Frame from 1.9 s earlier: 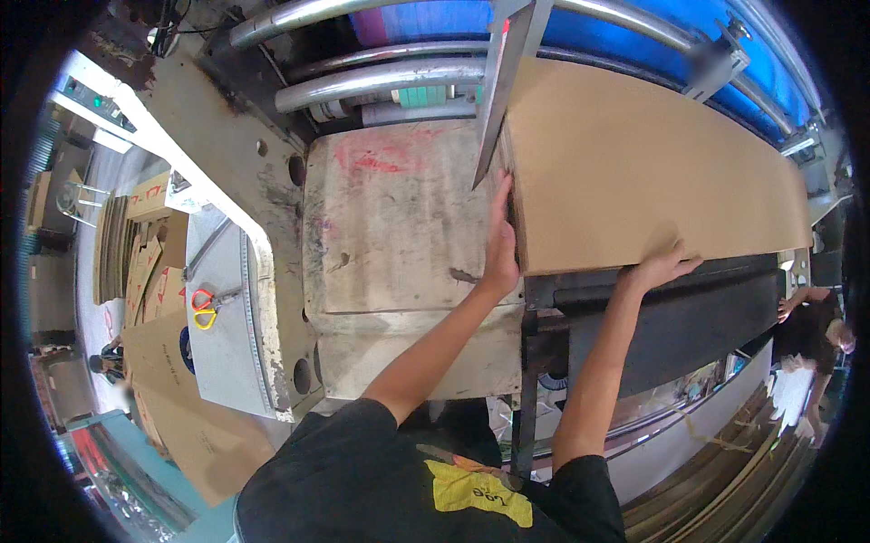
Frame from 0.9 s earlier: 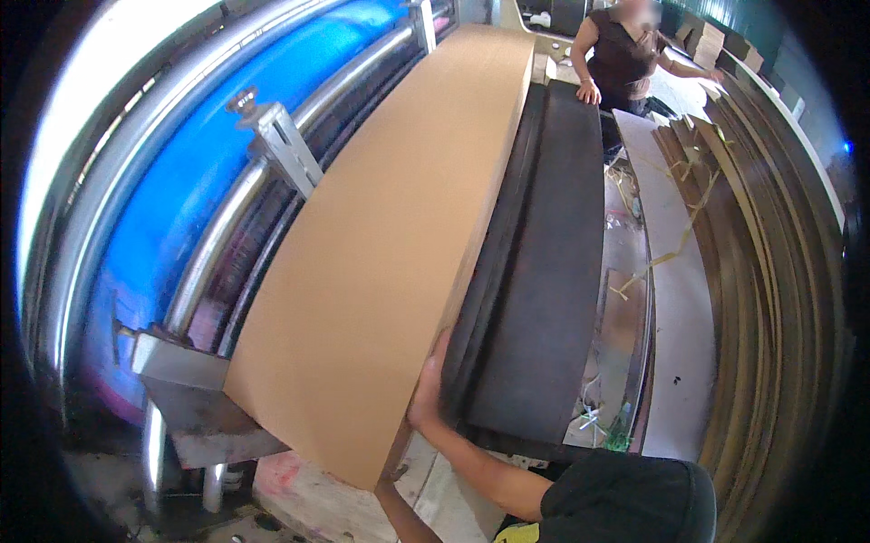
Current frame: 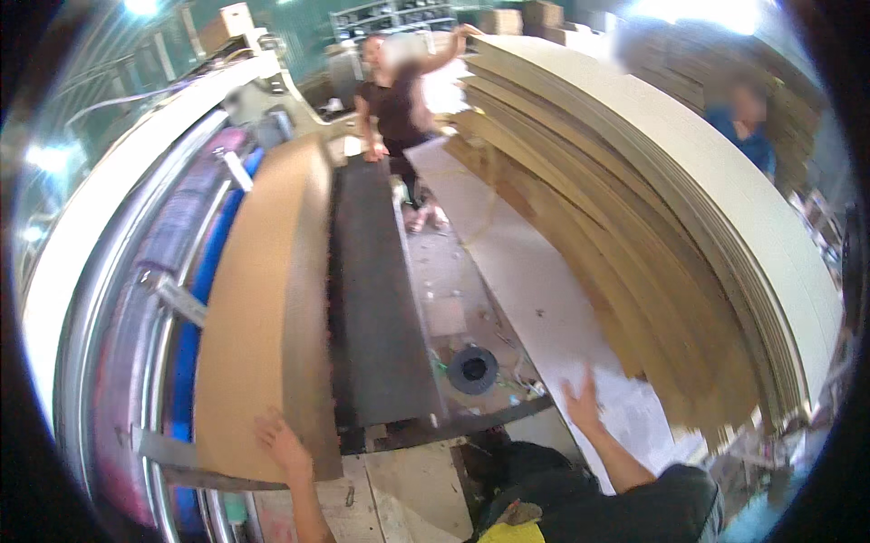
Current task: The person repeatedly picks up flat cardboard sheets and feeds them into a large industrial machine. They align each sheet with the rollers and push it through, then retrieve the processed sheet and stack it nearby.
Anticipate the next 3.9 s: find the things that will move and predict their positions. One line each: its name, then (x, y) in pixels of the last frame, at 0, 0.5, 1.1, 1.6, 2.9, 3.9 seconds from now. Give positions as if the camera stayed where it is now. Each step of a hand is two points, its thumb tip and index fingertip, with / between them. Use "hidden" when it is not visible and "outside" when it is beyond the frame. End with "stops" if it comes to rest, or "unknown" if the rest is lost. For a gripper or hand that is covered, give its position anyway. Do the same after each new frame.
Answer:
bundle of corrugated cardboard sheets: (693, 156) (693, 156) (693, 156) (693, 156) (707, 215) (676, 223)
left hand: (300, 440)/(265, 411) (296, 451)/(263, 410) (305, 449)/(263, 408) (292, 449)/(256, 413) (417, 379)/(393, 345) (718, 355)/(676, 342)
right hand: (560, 386)/(582, 363) (576, 395)/(589, 371) (581, 390)/(589, 369) (570, 396)/(585, 373) (727, 387)/(739, 326) (807, 300)/(803, 292)

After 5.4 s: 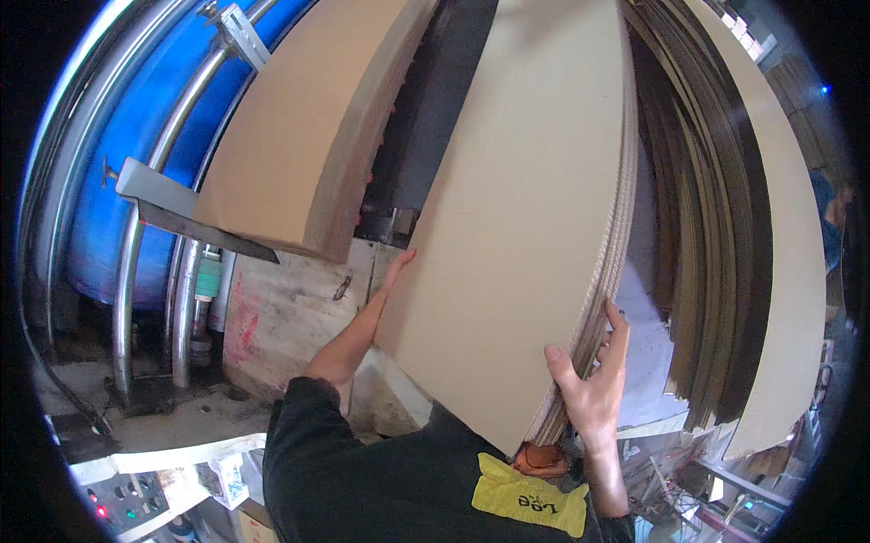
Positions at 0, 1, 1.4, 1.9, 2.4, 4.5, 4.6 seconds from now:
bundle of corrugated cardboard sheets: (530, 204) (499, 176) (495, 140) (469, 151) (463, 148) (490, 141) (486, 130)
left hand: (415, 250)/(445, 257) (390, 225)/(383, 201) (360, 211)/(370, 187) (363, 227)/(369, 202) (378, 234)/(384, 208) (435, 373)/(382, 365) (438, 368)/(386, 360)
right hand: (550, 352)/(609, 308) (396, 340)/(370, 272) (391, 351)/(366, 280) (379, 359)/(362, 282) (376, 356)/(361, 279) (398, 260)/(375, 175) (402, 262)/(375, 178)

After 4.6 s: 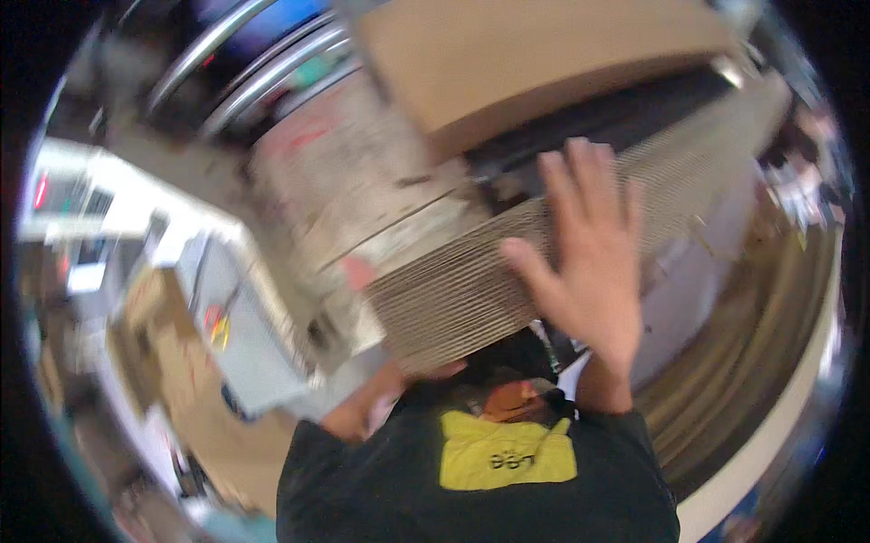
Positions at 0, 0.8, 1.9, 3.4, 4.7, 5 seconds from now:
bundle of corrugated cardboard sheets: (632, 197) (632, 213) (635, 95) (546, 10) (558, 13) (562, 14)
left hand: (429, 322)/(396, 275) (418, 312)/(391, 278) (433, 92)/(448, 92) (442, 127)/(399, 108) (408, 111)/(365, 79) (414, 105)/(371, 82)
right hand: (509, 248)/(558, 168) (609, 268)/(596, 252) (660, 179)/(637, 166) (538, 79)/(554, 75) (537, 73)/(574, 75) (533, 74)/(571, 74)

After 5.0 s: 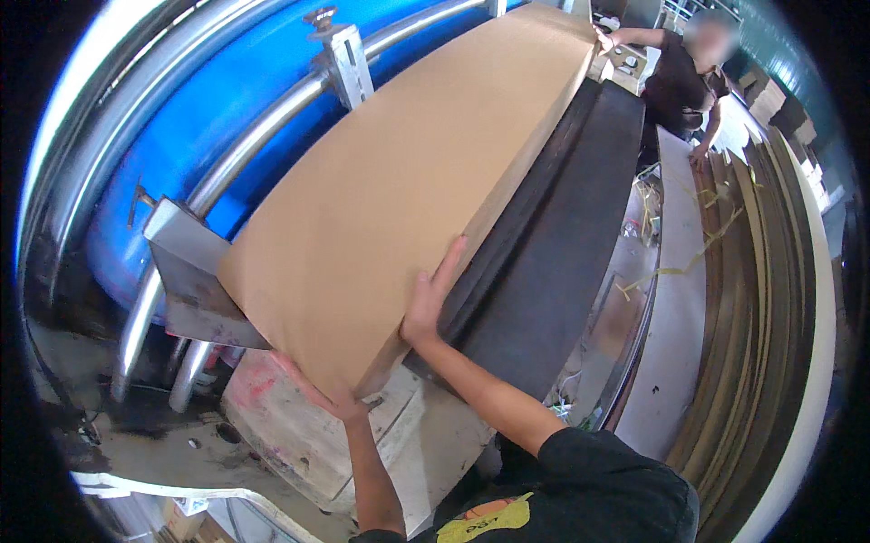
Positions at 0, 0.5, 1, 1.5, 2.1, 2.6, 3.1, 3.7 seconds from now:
left hand: (327, 373)/(282, 354) (373, 348)/(335, 313) (375, 332)/(341, 278) (362, 327)/(327, 272) (358, 324)/(324, 270) (359, 326)/(330, 274) (365, 331)/(335, 280) (372, 332)/(342, 281)
right hand: (419, 272)/(457, 242) (405, 253)/(451, 224) (525, 408)/(538, 391) (594, 472)/(614, 466) (587, 486)/(606, 478) (434, 530)/(430, 517) (454, 521)/(458, 509) (469, 499)/(468, 491)

